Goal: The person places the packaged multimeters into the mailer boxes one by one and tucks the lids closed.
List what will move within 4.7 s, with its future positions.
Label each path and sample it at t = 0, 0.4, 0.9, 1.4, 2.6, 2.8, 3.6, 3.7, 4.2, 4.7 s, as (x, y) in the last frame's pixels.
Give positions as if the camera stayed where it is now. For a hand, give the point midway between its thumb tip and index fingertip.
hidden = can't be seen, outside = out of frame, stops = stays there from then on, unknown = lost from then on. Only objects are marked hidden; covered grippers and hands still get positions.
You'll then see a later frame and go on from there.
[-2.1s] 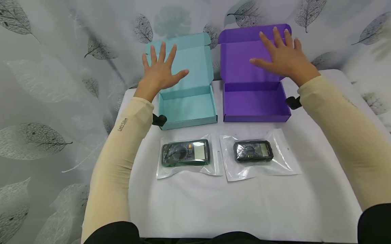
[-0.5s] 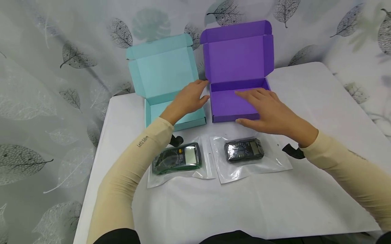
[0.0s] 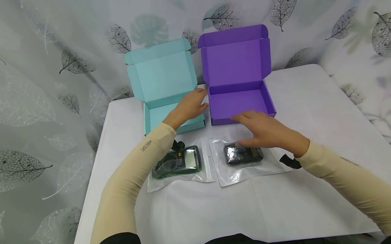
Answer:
black multimeter in clear plastic bag: (244, 154) (244, 154) (244, 153) (244, 153) (243, 151) (243, 147) (243, 138) (243, 137) (244, 132) (246, 123)
left hand: (211, 99) (212, 103) (214, 107) (214, 109) (215, 108) (216, 106) stops
right hand: (237, 132) (236, 145) (237, 153) (238, 153) (239, 151) (239, 148) (238, 138) (238, 138) (239, 132) (241, 122)

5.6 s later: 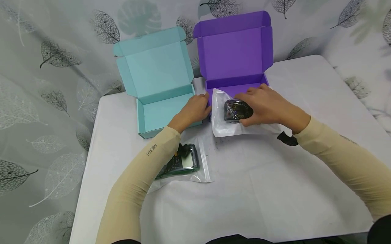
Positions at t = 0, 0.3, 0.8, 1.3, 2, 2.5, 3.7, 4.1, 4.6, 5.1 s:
black multimeter in clear plastic bag: (245, 110) (245, 107) (243, 102) (242, 96) (239, 92) (236, 89) (236, 91) (237, 92) (236, 95) (235, 98)
right hand: (240, 111) (239, 107) (238, 101) (236, 96) (232, 91) (230, 89) (232, 90) (232, 92) (232, 95) (231, 97)

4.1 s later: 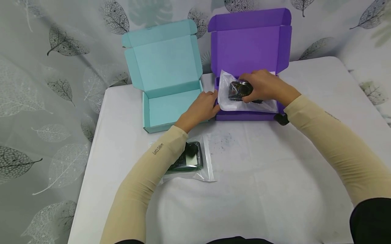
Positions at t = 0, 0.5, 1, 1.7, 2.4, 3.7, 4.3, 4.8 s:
black multimeter in clear plastic bag: (248, 91) (247, 95) (245, 97) stops
right hand: (243, 91) (242, 94) (240, 97) (240, 98) (240, 98) (281, 51) (292, 46) (289, 47)

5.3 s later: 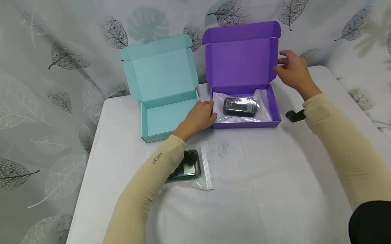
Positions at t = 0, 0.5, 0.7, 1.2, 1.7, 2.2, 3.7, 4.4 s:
left hand: (215, 106) (215, 106) (215, 106) (215, 106) (215, 106) (215, 106) (216, 107) (212, 97)
right hand: (281, 57) (279, 58) (275, 60) (274, 62) (275, 61) (279, 59) (281, 67) (282, 68)

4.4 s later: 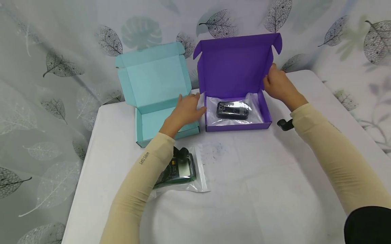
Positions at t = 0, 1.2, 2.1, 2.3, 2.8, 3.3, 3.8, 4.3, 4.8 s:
purple mailer box: (235, 90) (236, 92) (236, 95) (236, 95) (236, 97) (236, 98) stops
left hand: (205, 101) (201, 83) (204, 89) (204, 90) (204, 91) (204, 91) (203, 92) (202, 83) (207, 80)
right hand: (270, 72) (271, 76) (268, 82) (268, 82) (268, 84) (267, 85) (268, 88) stops

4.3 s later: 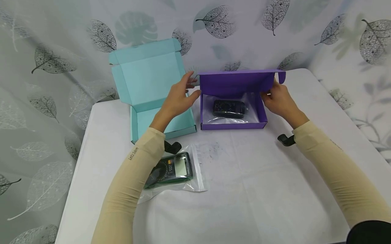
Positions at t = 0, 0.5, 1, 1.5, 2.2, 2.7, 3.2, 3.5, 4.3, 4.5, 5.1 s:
left hand: (199, 81) (204, 78) (201, 85) (198, 88) (198, 88) (203, 84) (201, 88) (201, 90) (205, 97) stops
right hand: (266, 88) (265, 89) (267, 91) (267, 92) (279, 76) (280, 76) (279, 79) (278, 82) (280, 93) (280, 95) (279, 97)

